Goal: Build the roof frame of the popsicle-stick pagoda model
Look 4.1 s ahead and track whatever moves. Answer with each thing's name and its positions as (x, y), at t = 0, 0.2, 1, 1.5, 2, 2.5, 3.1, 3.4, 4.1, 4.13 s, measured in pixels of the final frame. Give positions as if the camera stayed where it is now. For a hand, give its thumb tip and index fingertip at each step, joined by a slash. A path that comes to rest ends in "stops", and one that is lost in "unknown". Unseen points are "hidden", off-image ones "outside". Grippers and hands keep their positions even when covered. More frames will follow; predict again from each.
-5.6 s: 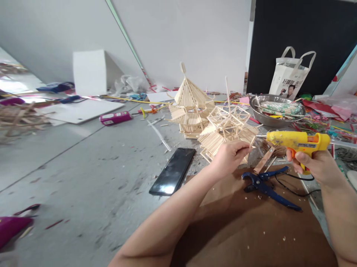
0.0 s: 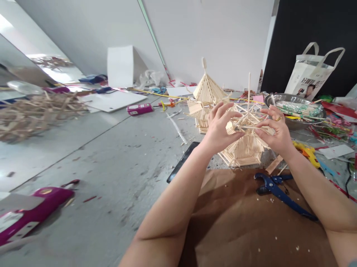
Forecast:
left hand: (245, 133)/(240, 118) (245, 133)/(240, 118) (244, 132)/(240, 120) (246, 130)/(242, 122) (247, 128)/(242, 125) (244, 127)/(241, 126) stops

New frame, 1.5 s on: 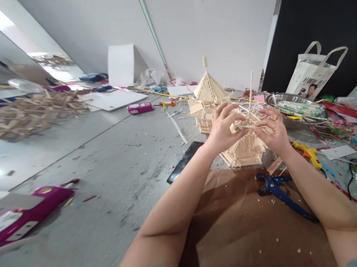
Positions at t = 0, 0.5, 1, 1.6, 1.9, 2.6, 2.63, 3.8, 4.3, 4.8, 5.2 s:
right hand: (253, 129)/(254, 129) (252, 127)/(253, 128) (252, 127)/(253, 126) (251, 127)/(252, 125) (254, 127)/(255, 123) (254, 126)/(256, 126) (254, 126)/(256, 126) (254, 127)/(257, 127) (258, 127)/(260, 124) (259, 128)/(258, 125) (260, 129)/(258, 125)

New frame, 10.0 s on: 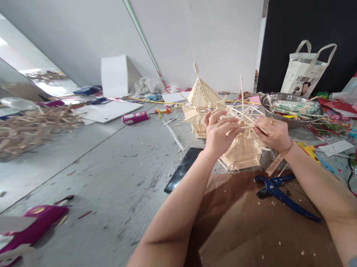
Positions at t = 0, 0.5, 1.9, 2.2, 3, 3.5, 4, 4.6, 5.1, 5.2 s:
left hand: (241, 127)/(239, 129) (241, 127)/(238, 129) (241, 127)/(239, 129) (241, 127)/(238, 129) (237, 129)/(233, 130) (239, 132)/(234, 128) (235, 129)/(232, 131) (237, 130)/(233, 130) (238, 131)/(236, 127) (238, 130)/(236, 128)

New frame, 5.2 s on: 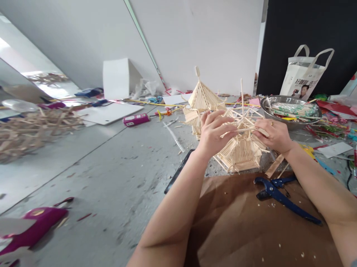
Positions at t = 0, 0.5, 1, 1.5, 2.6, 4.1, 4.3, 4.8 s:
left hand: (238, 131)/(236, 130) (240, 134)/(237, 127) (198, 134)/(214, 138) (295, 203)/(293, 176) (257, 199)/(247, 203) (252, 185)/(243, 193) (238, 173)/(237, 172) (234, 167)/(233, 162)
right hand: (255, 133)/(253, 128) (257, 139)/(256, 124) (291, 135)/(286, 132) (292, 177)/(268, 193) (268, 206)/(262, 207) (265, 201)/(265, 195) (268, 196)/(267, 183) (265, 195)/(259, 187)

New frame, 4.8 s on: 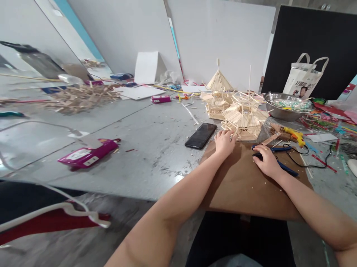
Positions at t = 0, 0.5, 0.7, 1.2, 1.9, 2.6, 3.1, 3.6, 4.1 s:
stick pagoda model with open roof frame: (244, 118) (244, 118) (244, 118) (243, 119) (245, 123) (246, 127) stops
blue cutting pliers: (274, 157) (274, 157) (276, 156) (280, 154) (288, 154) (291, 155) stops
left hand: (234, 136)/(234, 134) (234, 136)/(235, 136) (233, 135)/(234, 137) (232, 138)/(232, 140) (238, 145)/(236, 148) (244, 154)/(243, 154) (246, 157)/(240, 155) (245, 156)/(239, 156) (249, 153)/(242, 154)
right hand: (255, 157)/(252, 151) (258, 157)/(252, 154) (260, 156)/(254, 153) (265, 154)/(260, 152) (271, 151)/(265, 146) (266, 149)/(263, 149) (266, 149)/(263, 149) (265, 150)/(262, 149) (264, 151)/(262, 146)

